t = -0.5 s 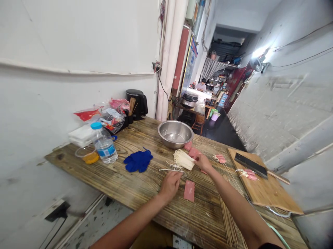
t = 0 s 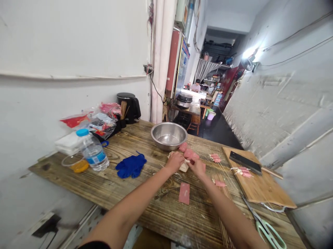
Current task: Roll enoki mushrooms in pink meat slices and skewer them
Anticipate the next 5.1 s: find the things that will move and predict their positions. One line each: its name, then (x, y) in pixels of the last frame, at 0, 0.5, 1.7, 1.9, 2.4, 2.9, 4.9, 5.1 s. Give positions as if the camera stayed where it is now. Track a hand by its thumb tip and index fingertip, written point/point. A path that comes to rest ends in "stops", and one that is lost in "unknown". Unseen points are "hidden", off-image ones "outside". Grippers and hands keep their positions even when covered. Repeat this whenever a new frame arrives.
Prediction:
small bunch of enoki mushrooms: hidden (184, 161) (184, 161) (185, 161) (172, 153) (164, 161) (188, 182) (188, 187)
left hand: (185, 161)/(185, 163) (185, 161)/(185, 163) (185, 162)/(184, 166) (186, 162)/(185, 166) (176, 146)/(177, 147) (171, 153)/(169, 154) (186, 184)/(189, 183) (185, 188)/(189, 188)
right hand: (188, 163)/(186, 161) (187, 163)/(185, 163) (187, 163)/(185, 165) (187, 162)/(186, 166) (188, 164)/(186, 165) (186, 160)/(183, 154) (188, 184)/(189, 184) (187, 189)/(186, 187)

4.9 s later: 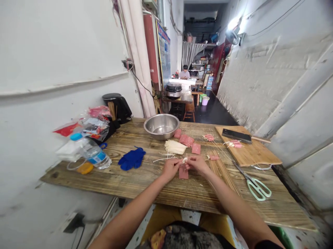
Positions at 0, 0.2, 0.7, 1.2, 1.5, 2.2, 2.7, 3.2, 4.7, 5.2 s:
small bunch of enoki mushrooms: (184, 161) (185, 165) (184, 170) (183, 171) (183, 171) hidden hidden hidden hidden hidden
left hand: (182, 163)/(186, 161) (183, 166)/(186, 166) (182, 170)/(184, 171) (183, 174)/(185, 174) (183, 179)/(184, 176) (183, 173)/(185, 172) (181, 172)/(187, 167) (183, 173)/(186, 171) (184, 173)/(185, 171) (186, 174)/(185, 174)
right hand: (184, 162)/(185, 163) (184, 167)/(184, 166) (186, 171)/(184, 173) (184, 178)/(185, 176) (185, 178)/(186, 177) (184, 172)/(185, 174) (185, 170)/(186, 173) (186, 169)/(186, 172) (183, 172)/(183, 174) (186, 175)/(181, 173)

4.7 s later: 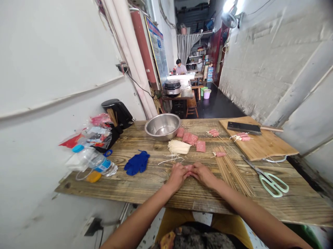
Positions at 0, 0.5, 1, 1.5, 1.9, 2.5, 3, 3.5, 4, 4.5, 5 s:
left hand: (190, 174)/(191, 171) (193, 174)/(191, 174) (193, 177)/(192, 178) (190, 177)/(191, 178) (189, 178)/(191, 177) (188, 175)/(189, 177) (189, 175)/(190, 176) (192, 176)/(189, 179) (190, 176)/(191, 175) stops
right hand: (189, 173)/(189, 174) (192, 175)/(187, 174) (196, 177)/(186, 172) (189, 177)/(190, 178) (189, 177)/(190, 178) (190, 176)/(194, 177) (189, 177)/(191, 177) (189, 178)/(191, 179) (190, 177)/(191, 177) stops

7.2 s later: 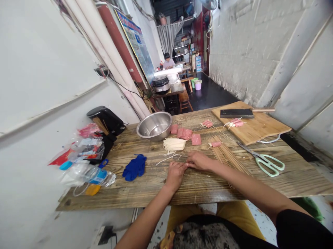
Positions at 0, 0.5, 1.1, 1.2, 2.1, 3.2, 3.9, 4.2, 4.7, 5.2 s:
bamboo skewer with meat-enoki roll: (216, 144) (216, 144) (219, 144) (218, 144) (196, 171) (192, 174) (191, 173) (191, 172) (189, 170) (187, 167)
right hand: (187, 166)/(188, 165) (187, 164)/(191, 165) (221, 150)/(223, 149) (224, 149)/(225, 149) (209, 172)/(207, 176) (201, 179)/(200, 181) (200, 178)/(200, 181) (199, 178)/(199, 181) (197, 175)/(197, 178) (195, 170)/(194, 172)

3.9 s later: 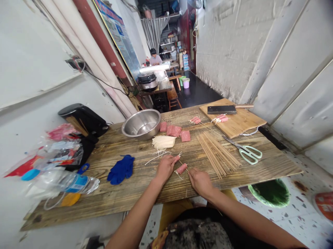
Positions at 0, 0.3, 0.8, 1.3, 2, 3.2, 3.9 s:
pink meat slice: (177, 158) (177, 158) (177, 158) (176, 158) (194, 146) (206, 140) (206, 140)
small bunch of enoki mushrooms: (180, 154) (180, 154) (180, 154) (179, 154) (190, 148) hidden hidden
bamboo skewer with meat-enoki roll: (182, 169) (181, 168) (180, 166) (178, 163) (197, 149) (208, 142) (208, 142)
right hand: (190, 173)/(190, 176) (189, 172)/(189, 176) (188, 170)/(188, 173) (185, 166)/(184, 168) (203, 151)/(201, 153) (173, 137)/(172, 139) (167, 137)/(168, 134)

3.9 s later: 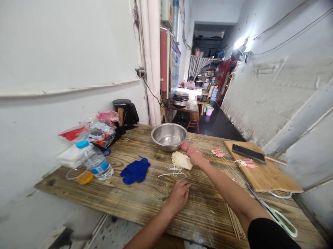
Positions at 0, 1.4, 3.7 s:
pink meat slice: (195, 154) (193, 152) (205, 165)
left hand: (188, 189)/(194, 186) (188, 165)/(192, 162) unknown
right hand: (187, 158)/(188, 155) (195, 160)/(195, 165) (200, 171)/(199, 175)

